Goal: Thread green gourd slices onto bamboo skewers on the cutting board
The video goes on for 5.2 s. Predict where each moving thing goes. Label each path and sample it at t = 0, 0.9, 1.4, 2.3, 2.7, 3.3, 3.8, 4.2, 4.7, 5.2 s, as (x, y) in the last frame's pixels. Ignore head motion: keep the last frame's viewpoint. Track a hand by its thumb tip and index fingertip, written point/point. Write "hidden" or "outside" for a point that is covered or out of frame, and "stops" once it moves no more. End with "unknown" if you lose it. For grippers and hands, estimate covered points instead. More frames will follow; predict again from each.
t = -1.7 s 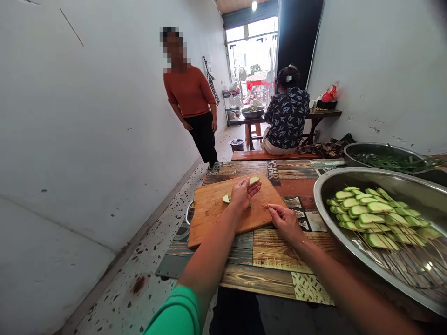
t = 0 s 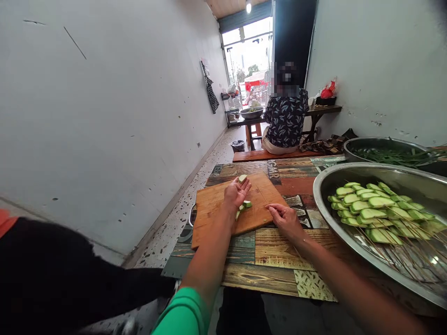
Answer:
pair of bamboo skewers: (286, 233) (286, 231) (283, 229) (270, 211) stops
green gourd slice: (242, 178) (240, 190) (241, 190) (253, 182) (250, 182) (252, 182) stops
left hand: (243, 190)/(238, 176) (223, 178)/(220, 181) (244, 193)/(240, 188) (248, 181)/(252, 182) (247, 182)/(250, 182) (249, 182)/(252, 182) (250, 183)/(252, 182) (252, 183)/(253, 182) (249, 179)/(253, 181) (253, 181)/(252, 183)

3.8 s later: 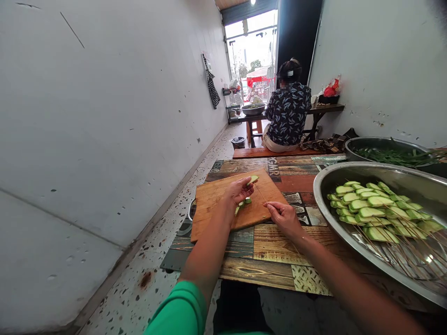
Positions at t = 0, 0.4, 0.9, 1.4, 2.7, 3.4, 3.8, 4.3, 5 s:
pair of bamboo skewers: (267, 205) (268, 205) (268, 205) (267, 205) (268, 204) (279, 198) (277, 200) (265, 206) (263, 207)
green gourd slice: (254, 179) (255, 179) (253, 179) (255, 180) (255, 182) (278, 194) (275, 196) (264, 203) (263, 205)
left hand: (250, 179)/(253, 179) (252, 179)/(253, 179) (250, 175)/(253, 177) (254, 177)/(253, 179) (255, 179)/(254, 181) (254, 192)/(253, 187) (248, 186)/(249, 192) (241, 179)/(240, 177) (240, 180)/(234, 176)
right hand: (267, 205)/(262, 206) (267, 206)/(262, 207) (267, 205)/(262, 205) (267, 206)/(261, 207) (268, 204)/(264, 207) (278, 196)/(274, 201) (275, 200)/(269, 204) (266, 207)/(262, 212) (265, 209)/(261, 214)

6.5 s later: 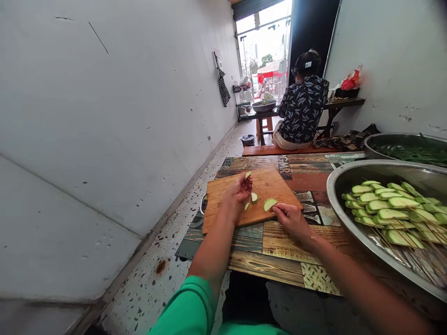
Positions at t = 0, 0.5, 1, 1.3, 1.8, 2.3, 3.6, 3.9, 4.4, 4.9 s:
pair of bamboo skewers: (270, 205) (271, 204) (272, 205) (276, 201) (280, 192) (276, 194) (265, 200) stops
green gourd slice: (270, 204) (271, 203) (271, 204) (275, 199) (281, 194) (278, 196) (269, 204) stops
green gourd slice: (248, 175) (250, 175) (255, 177) (270, 184) (279, 186) (275, 189) (265, 197) stops
green gourd slice: (254, 197) (254, 197) (254, 197) (254, 197) (254, 197) (253, 183) hidden (245, 176) (248, 178) (250, 179)
left hand: (245, 173)/(249, 175) (248, 175)/(251, 175) (254, 178)/(258, 179) (270, 183)/(272, 185) (249, 194)/(255, 189) (251, 189)/(252, 186) unknown
right hand: (273, 208)/(269, 212) (274, 207)/(269, 212) (273, 208)/(269, 212) (278, 203)/(273, 208) (283, 199)/(277, 203) (279, 201)/(274, 205) (272, 209)/(269, 214) stops

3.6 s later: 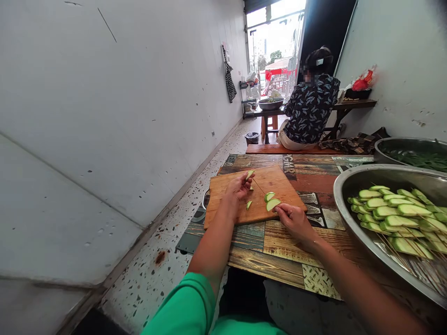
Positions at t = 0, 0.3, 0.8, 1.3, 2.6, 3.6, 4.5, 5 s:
pair of bamboo skewers: (269, 199) (269, 199) (269, 200) (269, 199) (280, 191) (269, 196) stops
green gourd slice: (273, 204) (273, 204) (273, 204) (273, 204) (282, 196) (274, 202) (272, 205) (272, 205)
green gourd slice: (270, 196) (270, 196) (270, 197) (270, 196) (280, 189) (271, 195) (268, 198) (268, 198)
green gourd slice: hidden (250, 173) (253, 176) (255, 176) (277, 184) (266, 191) (262, 194) (262, 194)
pale green gourd slice: hidden hidden hidden hidden (241, 191) (250, 176) stops
right hand: (275, 208)/(272, 214) (275, 208)/(272, 214) (276, 209)/(272, 214) (275, 207)/(272, 213) (284, 201)/(279, 204) (278, 207)/(272, 211) (275, 209)/(271, 215) (275, 209)/(271, 215)

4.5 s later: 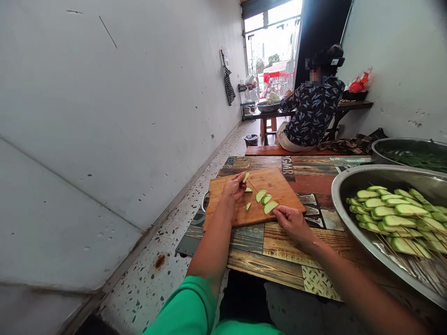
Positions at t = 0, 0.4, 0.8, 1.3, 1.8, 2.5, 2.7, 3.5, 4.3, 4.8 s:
green gourd slice: (248, 190) (248, 190) (248, 190) (248, 190) (248, 190) (250, 177) (251, 180) (248, 176) (250, 177) (251, 179)
pale green gourd slice: (246, 177) (247, 177) (249, 178) (246, 176) (240, 179) (233, 182) stops
left hand: (247, 173)/(245, 173) (249, 173)/(246, 173) (250, 173)/(247, 173) (244, 173)/(244, 173) (248, 190)/(248, 187) (252, 179)/(252, 177) (249, 179)/(251, 179) stops

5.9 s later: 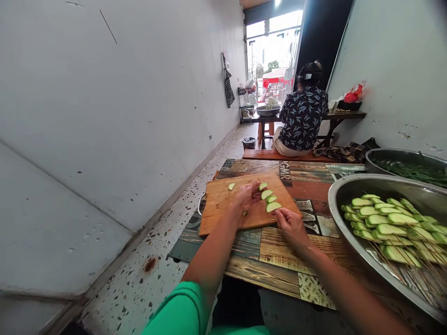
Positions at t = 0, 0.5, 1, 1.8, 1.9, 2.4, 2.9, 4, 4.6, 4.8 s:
pair of bamboo skewers: (270, 198) (273, 199) (269, 199) (261, 206) stops
green gourd slice: (273, 207) (276, 207) (273, 208) (267, 214) stops
green gourd slice: (271, 199) (274, 200) (271, 201) (264, 206) stops
green gourd slice: (266, 194) (270, 195) (266, 196) (259, 203) stops
green gourd slice: (263, 186) (266, 188) (262, 188) (253, 195) stops
small green gourd slice: (246, 211) (247, 212) (237, 180) (246, 184) (247, 185) (248, 184) (245, 183) (247, 183) (249, 185) (250, 185)
left hand: (257, 181)/(259, 183) (247, 214)/(246, 214) (242, 181)/(237, 181) (245, 187)/(242, 184) (245, 188)/(243, 184) (246, 186)/(245, 185) (244, 183)/(244, 183) (245, 184)/(245, 184) (247, 186)/(248, 186) (248, 186)/(249, 186)
right hand: (275, 212)/(270, 216) (277, 211)/(274, 215) (275, 213)/(271, 217) (270, 217)/(267, 224) stops

